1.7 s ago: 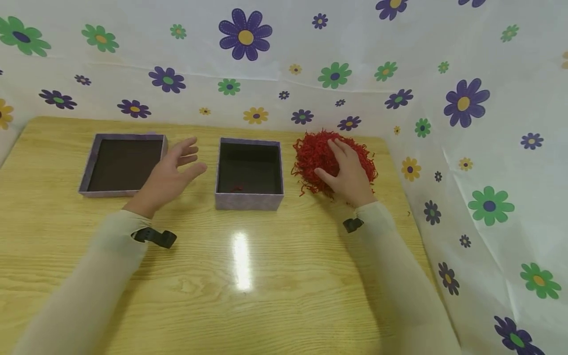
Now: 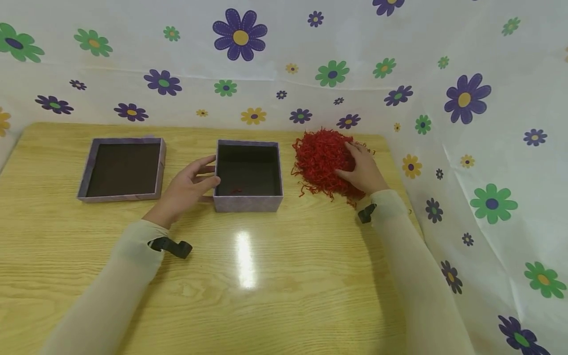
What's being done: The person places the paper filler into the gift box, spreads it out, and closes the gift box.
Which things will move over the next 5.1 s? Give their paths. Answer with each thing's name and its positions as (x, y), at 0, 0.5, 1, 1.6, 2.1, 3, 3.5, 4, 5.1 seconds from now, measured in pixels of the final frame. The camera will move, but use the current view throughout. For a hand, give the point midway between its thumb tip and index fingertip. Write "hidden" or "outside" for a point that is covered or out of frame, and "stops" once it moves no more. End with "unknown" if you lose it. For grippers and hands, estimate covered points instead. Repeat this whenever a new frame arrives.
clump of red shredded paper filler: (324, 157) (325, 157) (326, 157) (327, 155) (327, 151) (324, 144) (324, 128) (315, 121) (261, 145)
right hand: (340, 158) (343, 159) (344, 154) (346, 150) (344, 146) (338, 144) (342, 131) (335, 126) (280, 144)

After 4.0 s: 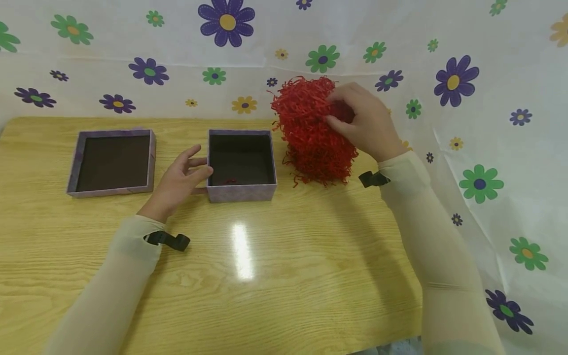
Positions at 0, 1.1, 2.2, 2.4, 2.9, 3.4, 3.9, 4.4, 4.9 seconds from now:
clump of red shredded paper filler: (306, 108) (253, 135) (230, 158) (227, 161) (227, 164) (231, 163) (227, 162) (230, 164) (235, 163)
right hand: (326, 113) (271, 133) (230, 163) (227, 169) (231, 168) (244, 167) (225, 178) (239, 166) (256, 166)

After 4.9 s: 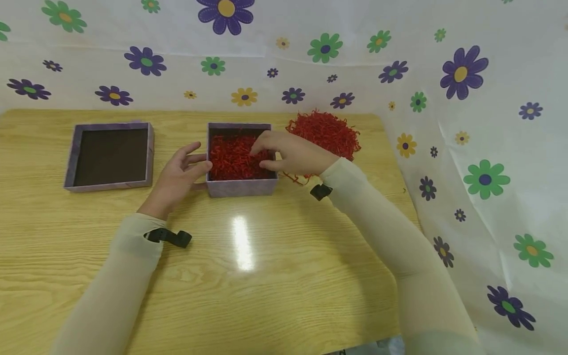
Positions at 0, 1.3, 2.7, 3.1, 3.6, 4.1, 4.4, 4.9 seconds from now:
clump of red shredded paper filler: (324, 138) (324, 138) (323, 144) (322, 143) (321, 143) (319, 145) stops
right hand: (257, 161) (220, 169) (305, 158) (305, 159) (314, 151) (309, 157) (312, 154) (315, 150)

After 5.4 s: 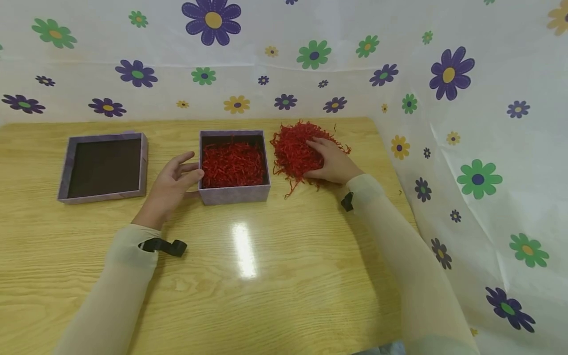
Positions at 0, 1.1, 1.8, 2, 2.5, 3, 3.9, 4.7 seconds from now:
clump of red shredded paper filler: (304, 152) (301, 153) (305, 144) (305, 141) (304, 130) (292, 131) (246, 139) (227, 126)
right hand: (306, 158) (313, 152) (318, 143) (320, 140) (321, 128) (310, 129) (267, 133) (249, 121)

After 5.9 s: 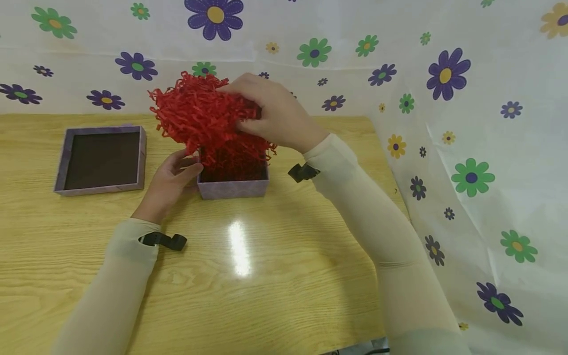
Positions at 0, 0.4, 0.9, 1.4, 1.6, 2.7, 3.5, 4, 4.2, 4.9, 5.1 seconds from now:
clump of red shredded paper filler: (206, 116) (211, 137) (227, 146) (222, 149) (220, 152) (220, 155) (220, 159) (221, 156) stops
right hand: (230, 110) (231, 129) (247, 142) (237, 156) (231, 160) (230, 159) (220, 163) (219, 166) (226, 160) (232, 178) (228, 177)

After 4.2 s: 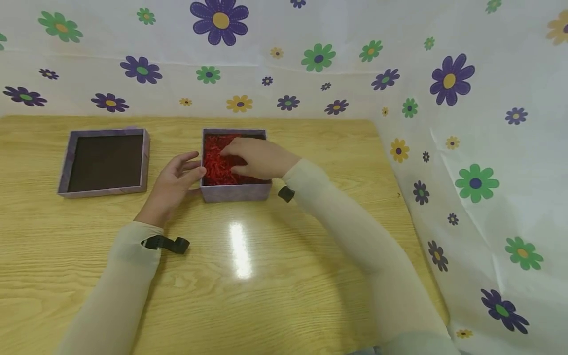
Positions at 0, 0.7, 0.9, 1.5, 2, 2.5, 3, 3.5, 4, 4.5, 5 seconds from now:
left hand: (205, 160) (205, 159) (205, 159) (206, 159) (206, 159) (206, 159) (208, 161) (208, 161) (207, 160) (197, 153) (142, 148)
right hand: (229, 163) (235, 181) (231, 180) (231, 177) (262, 150) (274, 143) (273, 152) stops

